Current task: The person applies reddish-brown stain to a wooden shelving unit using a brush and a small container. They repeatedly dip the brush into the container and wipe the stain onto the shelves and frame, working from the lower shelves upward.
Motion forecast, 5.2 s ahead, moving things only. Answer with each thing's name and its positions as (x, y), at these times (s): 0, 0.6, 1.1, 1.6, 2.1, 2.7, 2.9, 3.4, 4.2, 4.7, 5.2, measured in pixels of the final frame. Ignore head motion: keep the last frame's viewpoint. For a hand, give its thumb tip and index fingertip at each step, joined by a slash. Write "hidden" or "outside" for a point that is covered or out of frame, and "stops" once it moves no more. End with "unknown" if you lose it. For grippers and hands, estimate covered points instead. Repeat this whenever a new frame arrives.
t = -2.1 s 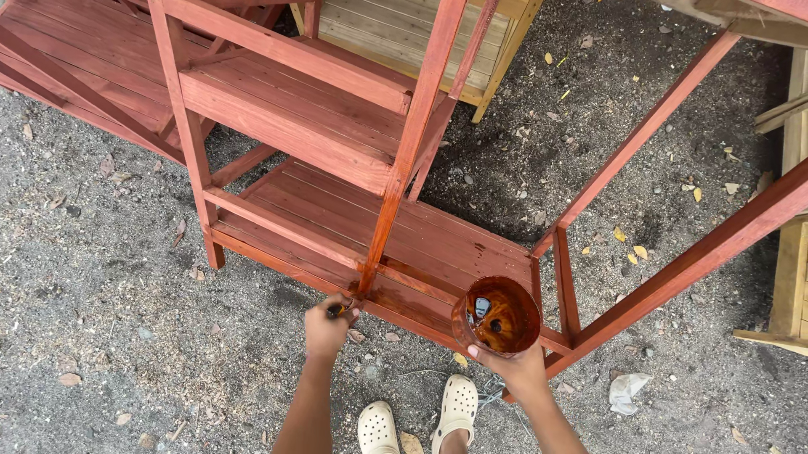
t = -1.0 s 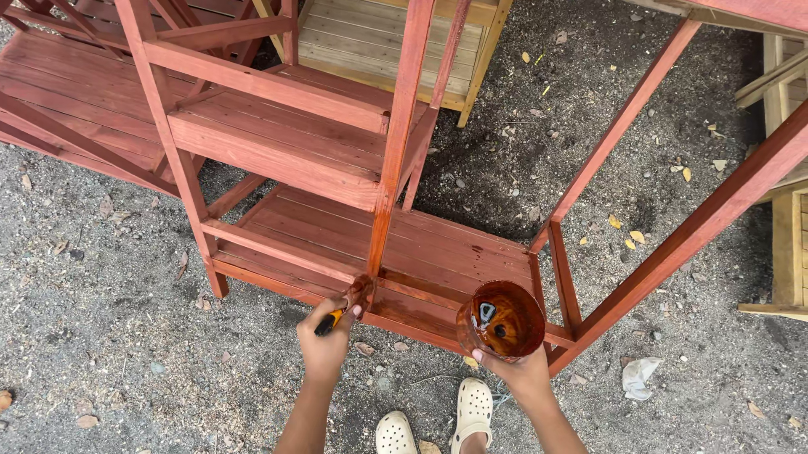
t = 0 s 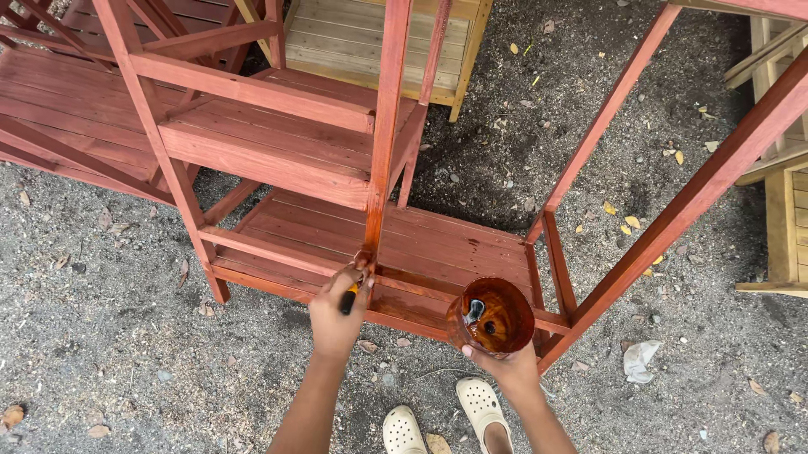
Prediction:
paintbrush with black and yellow handle: (357, 280) (395, 278) (386, 233) (413, 90) (426, 58) (400, 151) (425, 99) (406, 157) (390, 255) (403, 212) (400, 226)
cut plastic bottle container of stain: (492, 318) (525, 293) (538, 262) (551, 238) (546, 211) (548, 205) (555, 203) (542, 226) (516, 280) (513, 280) (531, 273)
left hand: (366, 287)/(360, 274) (414, 285)/(415, 279) (395, 240)/(396, 232) (420, 105)/(423, 86) (448, 125)/(450, 105) (433, 171)/(430, 162) (458, 131)/(455, 123) (435, 177)/(430, 171) (412, 271)/(410, 267) (415, 228)/(417, 223) (409, 235)/(412, 226)
right hand: (465, 350)/(486, 314) (506, 324)/(534, 276) (519, 296)/(538, 252) (531, 274)/(559, 225) (523, 250)/(551, 195) (523, 242)/(551, 191) (530, 241)/(549, 197) (521, 262)/(540, 219) (502, 314)/(518, 267) (496, 311)/(510, 270) (516, 306)/(525, 266)

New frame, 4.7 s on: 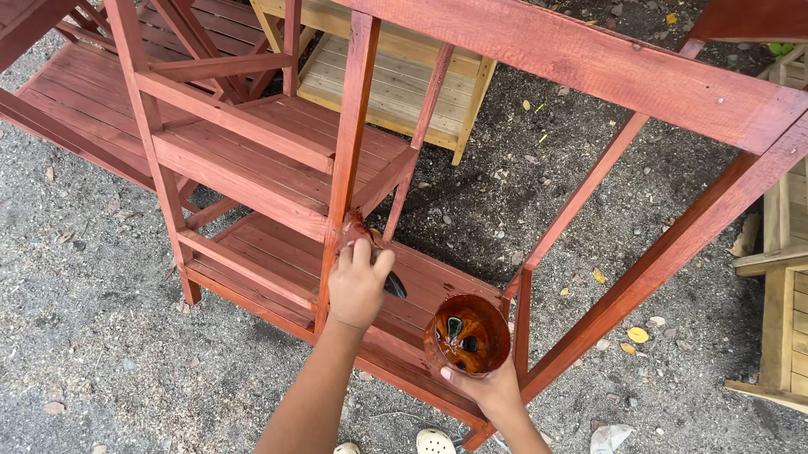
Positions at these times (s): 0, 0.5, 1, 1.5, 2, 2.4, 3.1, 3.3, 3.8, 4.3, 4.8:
paintbrush with black and yellow handle: (370, 252) (365, 265) (357, 284) (362, 296) (364, 296) (353, 290) (506, 378) (443, 348) (322, 340) (338, 336) (479, 399)
cut plastic bottle container of stain: (468, 338) (489, 333) (459, 325) (457, 333) (470, 328) (491, 322) (538, 333) (542, 338) (529, 367) (513, 393) (563, 416)
left hand: (379, 269)/(381, 265) (373, 274)/(375, 267) (365, 300)/(368, 292) (376, 308)/(380, 299) (376, 312)/(384, 300) (361, 295)/(362, 290) (520, 377)/(516, 362) (449, 342)/(441, 345) (329, 341)/(320, 346) (346, 328)/(339, 336) (492, 403)/(491, 396)
right hand: (444, 367)/(469, 327) (466, 365)/(486, 325) (436, 358)/(461, 317) (435, 366)/(453, 329) (450, 360)/(466, 323) (468, 354)/(489, 319) (509, 363)/(523, 337) (511, 370)/(526, 342) (494, 395)/(519, 363) (479, 421)/(505, 386) (520, 439)/(551, 407)

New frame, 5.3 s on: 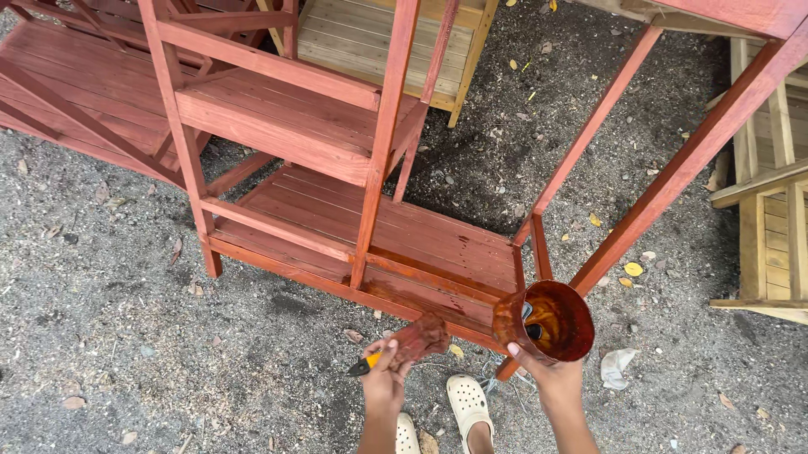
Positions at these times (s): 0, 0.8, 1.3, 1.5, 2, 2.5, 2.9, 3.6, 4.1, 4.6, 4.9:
paintbrush with black and yellow handle: (401, 346) (304, 274) (316, 242) (350, 244) (323, 227) (299, 220) (347, 256) (351, 254) (347, 229) (358, 228) (350, 250)
cut plastic bottle container of stain: (545, 323) (468, 307) (448, 315) (427, 319) (415, 319) (403, 315) (421, 324) (417, 315) (415, 305) (421, 306) (423, 302)
left hand: (392, 345)/(384, 345) (304, 270)/(293, 269) (324, 241)/(317, 239) (359, 242)/(352, 241) (327, 233)/(328, 220) (308, 220)/(307, 219) (354, 251)/(349, 249) (361, 258)/(357, 249) (346, 231)/(336, 225) (357, 231)/(346, 226) (356, 246)/(350, 242)
right hand: (514, 348)/(534, 321) (448, 335)/(476, 295) (424, 341)/(457, 305) (399, 344)/(428, 313) (382, 339)/(419, 310) (371, 332)/(408, 308) (388, 339)/(420, 319) (382, 332)/(417, 311) (380, 324)/(417, 299) (385, 324)/(423, 301) (389, 321)/(421, 299)

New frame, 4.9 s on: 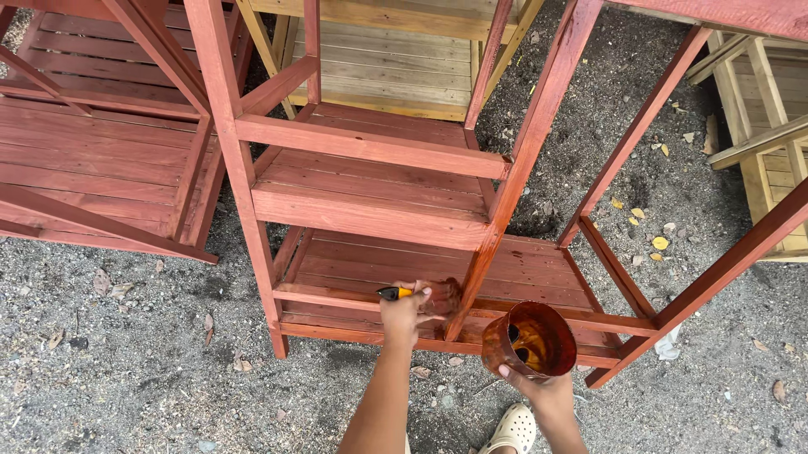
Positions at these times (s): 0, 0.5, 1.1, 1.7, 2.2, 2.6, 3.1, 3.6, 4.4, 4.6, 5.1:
paintbrush with black and yellow handle: (422, 295) (429, 270) (429, 274) (419, 280) (425, 288) (410, 289) (323, 277) (360, 302) (301, 292) (317, 288) (302, 293)
cut plastic bottle container of stain: (530, 342) (535, 345) (542, 346) (542, 366) (535, 354) (527, 358) (479, 372) (473, 368) (457, 364) (462, 363) (477, 379)
left hand: (427, 291)/(418, 287) (430, 265)/(419, 268) (442, 280)/(434, 279) (433, 284)/(425, 280) (440, 288)/(427, 289) (416, 291)/(409, 287) (325, 283)/(329, 274) (360, 311)/(370, 306) (316, 295)/(316, 296) (319, 299)/(319, 294) (303, 293)/(307, 289)
right hand: (503, 370)/(523, 337) (506, 374)/(528, 340) (512, 374)/(531, 342) (512, 392)/(533, 360) (510, 384)/(529, 348) (499, 388)/(520, 352) (448, 399)/(474, 363) (442, 396)/(470, 363) (427, 391)/(457, 354) (430, 391)/(458, 356) (446, 407)/(474, 369)

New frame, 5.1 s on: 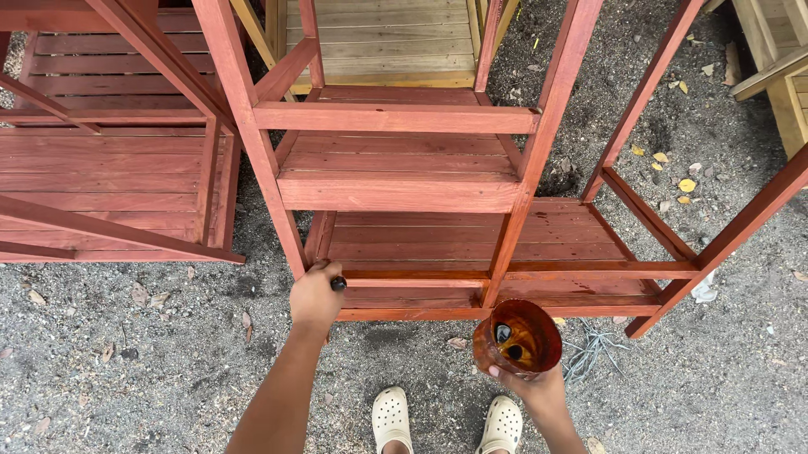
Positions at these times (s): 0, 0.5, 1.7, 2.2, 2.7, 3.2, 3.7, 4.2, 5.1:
paintbrush with black and yellow handle: (333, 279) (323, 256) (351, 261) (397, 280) (484, 311) (446, 292) (324, 280) (396, 274) (316, 288)
cut plastic bottle container of stain: (519, 339) (526, 344) (546, 344) (544, 339) (535, 311) (534, 289) (489, 312) (487, 316) (542, 305)
left hand: (335, 278)/(337, 274) (336, 256)/(328, 255) (355, 255)/(346, 257) (403, 288)/(400, 272) (480, 327)/(494, 318) (449, 300)/(447, 298) (334, 292)/(328, 282) (410, 282)/(404, 275) (329, 292)/(321, 288)
right hand: (491, 370)/(514, 330) (499, 374)/(520, 337) (519, 374)/(540, 336) (522, 370)/(541, 331) (515, 337)/(543, 305) (506, 309)/(548, 277) (465, 332)/(510, 303) (464, 334)/(505, 306) (516, 320)/(560, 300)

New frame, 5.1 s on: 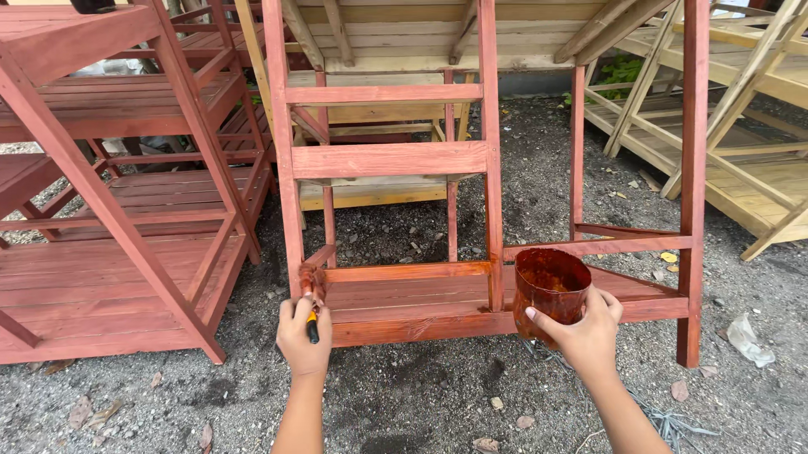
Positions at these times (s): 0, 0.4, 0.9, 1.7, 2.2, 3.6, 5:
paintbrush with black and yellow handle: (311, 300) (428, 294) (487, 305) (283, 291) (366, 297) (416, 350) (428, 310)
cut plastic bottle container of stain: (550, 293) (577, 295) (571, 288) (487, 301) (445, 332) (475, 379) (587, 363)
left hand: (324, 308)/(316, 300) (447, 302)/(438, 293) (495, 319)/(494, 309) (296, 296)/(287, 298) (376, 309)/(367, 289) (421, 346)/(412, 338) (428, 301)/(427, 302)
right hand: (530, 317)/(567, 285) (553, 320)/(599, 287) (545, 312)/(592, 279) (469, 330)/(510, 286) (434, 368)/(466, 307) (457, 420)/(490, 345) (564, 392)/(601, 348)

